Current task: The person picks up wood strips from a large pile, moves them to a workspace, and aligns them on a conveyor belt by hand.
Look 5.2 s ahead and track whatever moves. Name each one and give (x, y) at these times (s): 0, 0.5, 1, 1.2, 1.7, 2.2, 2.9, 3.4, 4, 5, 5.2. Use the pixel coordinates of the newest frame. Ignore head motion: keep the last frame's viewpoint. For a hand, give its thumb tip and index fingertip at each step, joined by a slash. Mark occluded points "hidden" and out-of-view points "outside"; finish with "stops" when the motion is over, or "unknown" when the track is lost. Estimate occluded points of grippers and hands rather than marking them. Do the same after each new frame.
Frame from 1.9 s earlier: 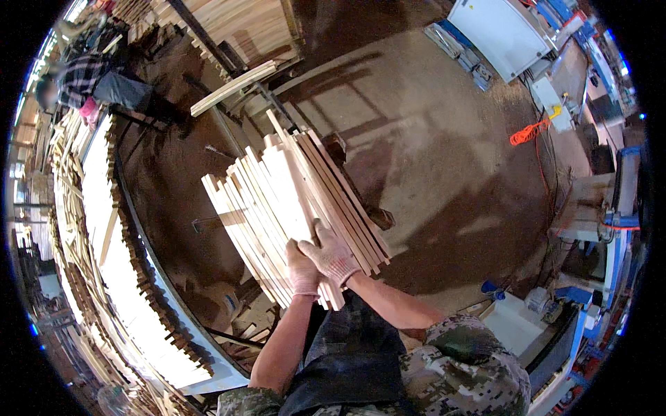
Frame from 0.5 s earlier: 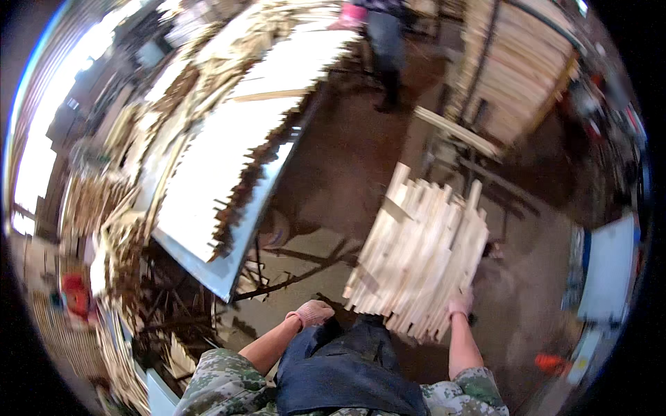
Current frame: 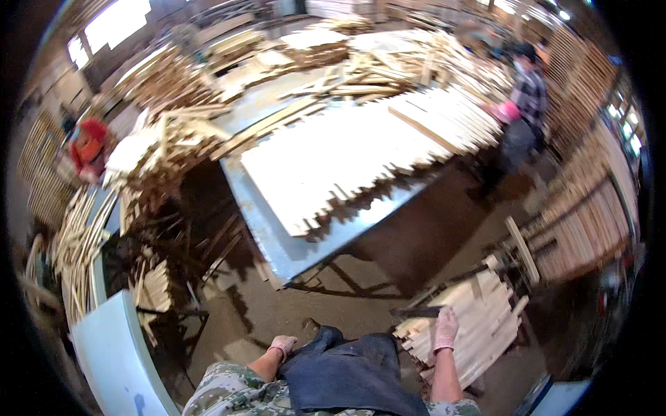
medium bundle of wood strips: (133, 149) (133, 149) (133, 149) (133, 149) (133, 149) (133, 149) (133, 149) (133, 149) (123, 157) (109, 160) (97, 176)
left hand: (296, 343)/(294, 343) (270, 338)/(273, 338) (288, 369)/(293, 372) (299, 376)/(300, 377) (253, 342)/(250, 346) (239, 351)/(240, 353) (153, 254)/(154, 253) (109, 188)/(110, 199) (118, 175)/(113, 185) (112, 171)/(102, 182) (104, 186)/(91, 197)
right hand: (444, 312)/(447, 305) (356, 288)/(358, 289) (324, 270)/(321, 269) (320, 285)/(324, 283) (339, 284)/(341, 285) (275, 276)/(280, 279) (194, 232)/(202, 231) (160, 156)/(163, 155) (139, 138)/(146, 136) (128, 146)/(134, 145) (115, 159)/(122, 157)

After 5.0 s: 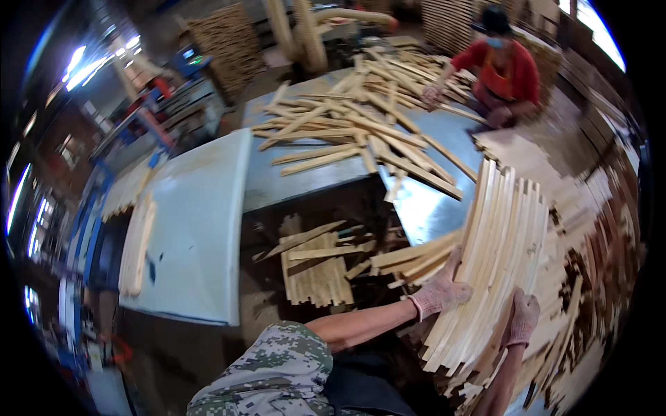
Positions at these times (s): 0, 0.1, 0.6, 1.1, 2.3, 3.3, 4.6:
medium bundle of wood strips: (491, 265) (456, 252) (217, 252) (170, 263) (156, 254) stops
wide bundle of knotty wood strips: (527, 293) (527, 293) (527, 293) (527, 293) (527, 293) (476, 302) (466, 332)
left hand: (464, 290)/(453, 244) (430, 282)/(413, 234) (213, 276)/(204, 250) (166, 262)/(163, 260) (237, 229)/(244, 216) (478, 271)/(472, 257) (477, 312)/(488, 280)
right hand: (518, 290)/(517, 301) (494, 275)/(498, 287) (254, 254)/(274, 256) (194, 267)/(207, 267) (296, 326)/(311, 312) (492, 372)/(506, 369) (471, 391)/(483, 386)

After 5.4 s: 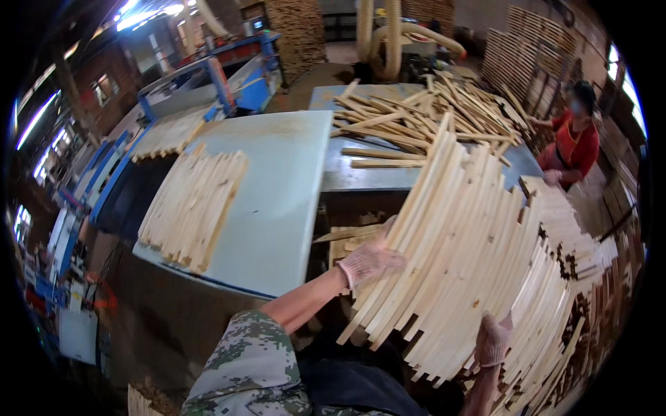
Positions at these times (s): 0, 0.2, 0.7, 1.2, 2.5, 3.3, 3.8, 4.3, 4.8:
wide bundle of knotty wood strips: (450, 255) (364, 246) (285, 252) (290, 232) (276, 226) (288, 233) (290, 234) (279, 226) (276, 229)
thin bunch of a few wood strips: hidden hidden hidden hidden hidden hidden (330, 227) (352, 231) (363, 234)
left hand: (403, 263)/(403, 217) (312, 261)/(308, 220) (249, 260)/(245, 241) (232, 242)/(227, 242) (165, 214)/(154, 210) (184, 232)/(169, 227) (188, 227)/(176, 222) (288, 241)/(273, 217) (309, 249)/(301, 220)
right hand: (486, 317)/(499, 297) (422, 296)/(431, 275) (333, 281)/(346, 265) (333, 258)/(346, 244) (321, 249)/(332, 238) (317, 249)/(327, 238) (312, 250)/(338, 239) (337, 245)/(347, 238) (359, 255)/(375, 247)

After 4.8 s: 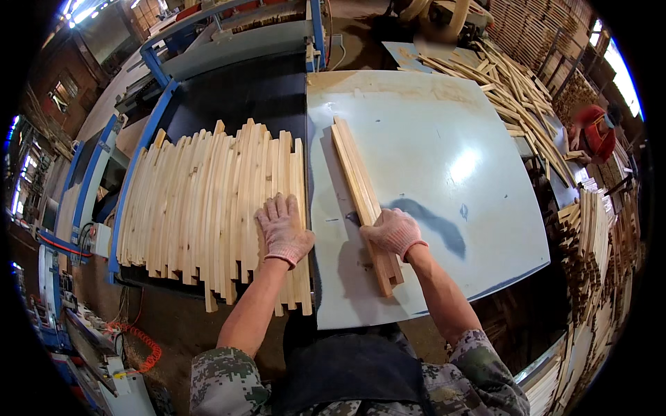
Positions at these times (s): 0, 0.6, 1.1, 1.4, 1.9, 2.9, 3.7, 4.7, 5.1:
wide bundle of knotty wood strips: (262, 213) (276, 205) (276, 205) (276, 205) (276, 205) (276, 205) (276, 205) hidden hidden
thin bunch of a few wood strips: (365, 205) (377, 196) (377, 196) (377, 196) (377, 196) (377, 196) (361, 193) hidden hidden
left hand: (304, 233)/(288, 199) (174, 258)/(156, 241) (105, 246)/(90, 240) (104, 246)/(91, 237) (120, 267)/(127, 261) (240, 357)/(236, 355) (250, 325)/(247, 327) (349, 331)/(342, 328) (416, 332)/(411, 329)
right hand: (366, 233)/(383, 219) (323, 220)/(339, 208) (328, 216)/(345, 203) (323, 224)/(341, 211) (321, 217)/(334, 213) (315, 221)/(333, 210) (355, 253)/(379, 237) outside outside

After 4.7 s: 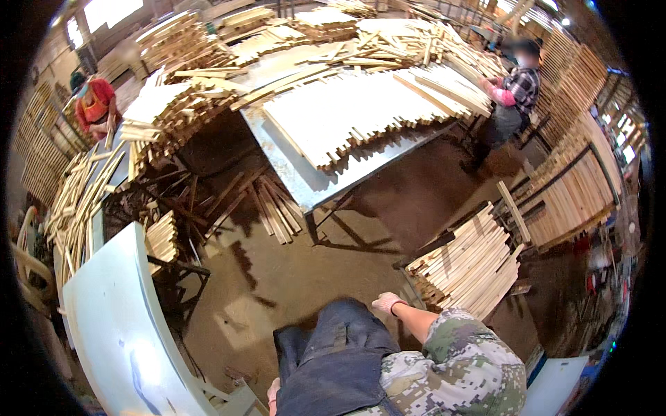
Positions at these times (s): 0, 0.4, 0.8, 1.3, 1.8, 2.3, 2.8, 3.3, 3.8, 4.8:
wide bundle of pale wood strips: (312, 127) (312, 127) (312, 127) (312, 127) (311, 124) (314, 120) (308, 116) (307, 114) (304, 118) (320, 163)
left hand: (279, 376)/(280, 382) (254, 318)/(252, 325) (250, 250)/(252, 256) (265, 200)/(265, 202) (292, 153)/(288, 156) (297, 152)/(292, 155) (279, 148)/(276, 153) (281, 146)/(277, 151) (283, 150)/(277, 153) (282, 192)/(285, 201)
right hand: (374, 306)/(378, 303) (368, 289)/(374, 289) (359, 242)/(357, 246) (368, 165)/(368, 170) (368, 145)/(368, 161) (372, 140)/(369, 157) (356, 147)/(350, 160) (342, 127)/(347, 127) (338, 124)/(343, 128) (370, 181)/(370, 186)

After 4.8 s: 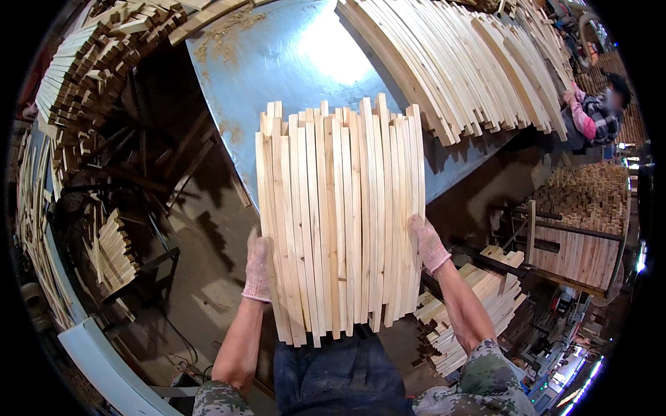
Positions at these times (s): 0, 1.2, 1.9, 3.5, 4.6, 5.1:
wide bundle of pale wood strips: (340, 220) (281, 275) outside outside stops
left hand: (262, 239)/(267, 229) (262, 309)/(247, 277) outside outside outside outside
right hand: (410, 217)/(405, 212) (406, 215)/(399, 214) (243, 384)/(243, 370) outside outside outside

